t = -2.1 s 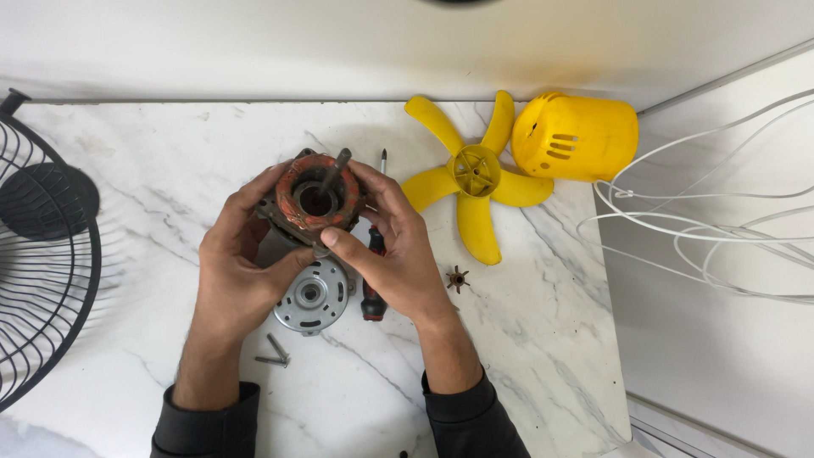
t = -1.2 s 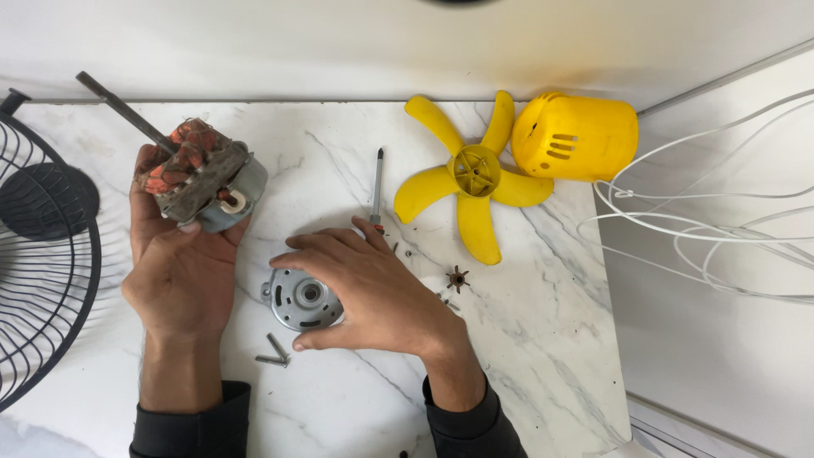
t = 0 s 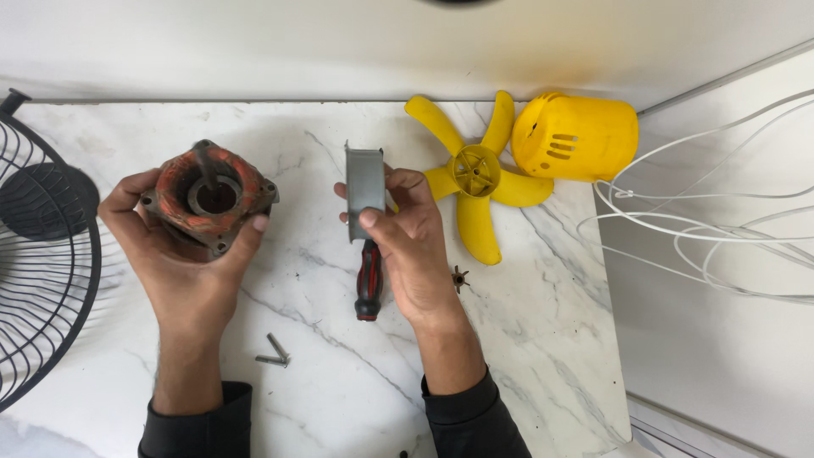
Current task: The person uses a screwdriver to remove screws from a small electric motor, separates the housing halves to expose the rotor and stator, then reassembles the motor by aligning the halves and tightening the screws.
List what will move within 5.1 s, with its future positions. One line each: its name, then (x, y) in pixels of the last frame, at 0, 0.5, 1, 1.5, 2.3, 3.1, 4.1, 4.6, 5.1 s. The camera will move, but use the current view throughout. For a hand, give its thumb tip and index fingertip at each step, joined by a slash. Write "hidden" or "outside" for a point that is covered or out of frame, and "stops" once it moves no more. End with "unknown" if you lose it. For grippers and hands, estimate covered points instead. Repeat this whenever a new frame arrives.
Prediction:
motor body with copper windings and shaft: (210, 204) (242, 207) (258, 209) (261, 214) (250, 228) (253, 243) (243, 250) (227, 251) (217, 257)
silver motor end cover: (365, 193) (356, 195) (342, 199) (330, 201) (302, 214) (307, 226) (297, 221) (273, 218) (265, 221)
left hand: (259, 218)/(153, 184) (287, 216)/(216, 194) (299, 224)/(243, 194) (313, 232)/(241, 196) (320, 238)/(231, 170) (320, 279)/(277, 179) (308, 274)/(266, 179) (291, 275)/(253, 180) (287, 276)/(246, 179)
right hand: (365, 218)/(381, 182) (398, 203)/(369, 168) (366, 228)/(364, 168) (316, 252)/(352, 173) (293, 268)/(314, 202) (306, 281)/(316, 206) (298, 272)/(310, 189) (343, 245)/(322, 198) (323, 251)/(323, 219)

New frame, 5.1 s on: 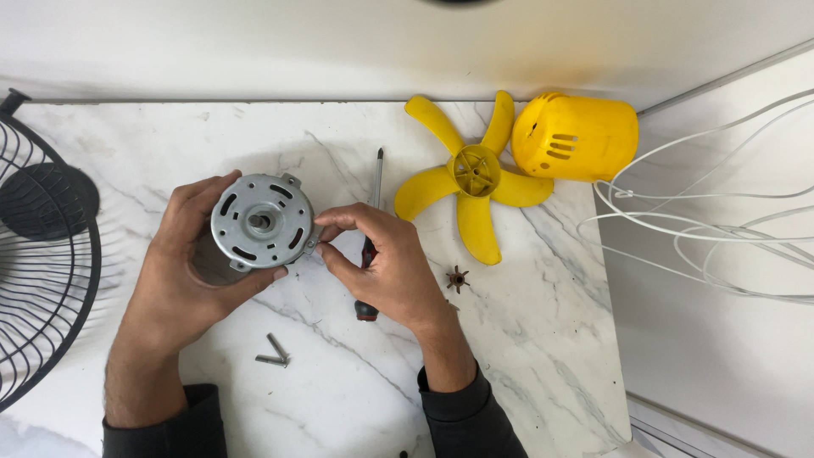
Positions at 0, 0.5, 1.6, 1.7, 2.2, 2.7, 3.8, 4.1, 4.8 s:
motor body with copper windings and shaft: (214, 257) (214, 257) hidden hidden hidden hidden hidden hidden (238, 258)
long silver screw: (276, 345) (276, 345) (276, 345) (276, 345) (276, 345) (275, 340) (301, 263) (309, 251) (295, 252)
left hand: (284, 276)/(243, 179) (272, 281)/(216, 160) (254, 284)/(214, 186) (253, 284)/(216, 186) (256, 285)/(219, 190) (252, 283)/(219, 192) (246, 277)/(206, 181) (240, 271)/(205, 182) (290, 270)/(209, 162)
right hand: (320, 251)/(319, 219) (316, 255)/(318, 211) (304, 257)/(316, 226) (308, 259)/(326, 228) (265, 338)/(278, 330) (277, 363)/(299, 351) (308, 278)/(308, 267) (319, 258)/(315, 251) (301, 258)/(291, 244)

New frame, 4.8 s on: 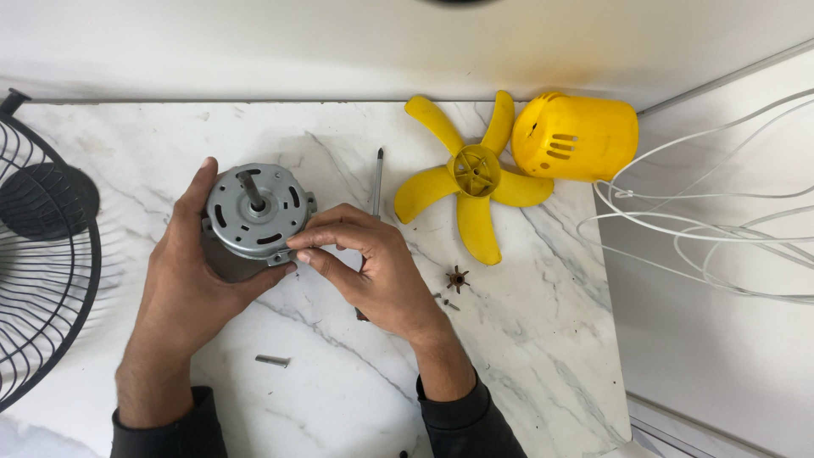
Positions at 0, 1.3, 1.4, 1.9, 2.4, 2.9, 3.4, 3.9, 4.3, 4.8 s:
silver motor end cover: (257, 210) (269, 195) (270, 195) (262, 202) stops
long silver screw: (293, 252) (293, 242) (293, 242) (292, 244) (286, 261) (277, 257) (232, 264) (224, 258) hidden hidden
red and black screwdriver: (376, 204) (376, 204) (376, 204) (376, 204) (376, 204) (376, 204) (376, 204) (353, 244) (346, 252) (333, 267)
left hand: (288, 270)/(208, 162) (301, 254)/(215, 154) (303, 252)/(217, 155) (292, 269)/(211, 161) (267, 268)/(250, 246) (273, 267)/(268, 254) (242, 274)/(230, 260) (238, 268)/(217, 241) (283, 257)/(268, 259) (289, 260)/(286, 243)
right hand: (299, 258)/(290, 244) (301, 248)/(303, 243) (302, 248)/(305, 240) (301, 250)/(301, 240) (292, 267)/(295, 252) (317, 262)/(315, 246) (366, 273)/(340, 265) (360, 283)/(334, 274) (351, 292)/(332, 288) (339, 292)/(317, 275)

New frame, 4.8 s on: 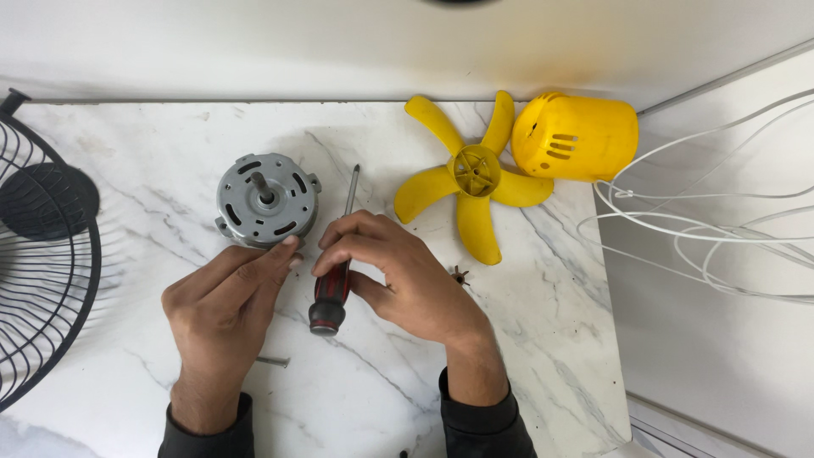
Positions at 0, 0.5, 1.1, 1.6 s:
red and black screwdriver: (337, 263) (390, 202) (367, 216) (359, 219)
right hand: (340, 289)/(318, 273) (370, 229)/(388, 186) (342, 247)/(359, 200) (335, 248)/(352, 202)

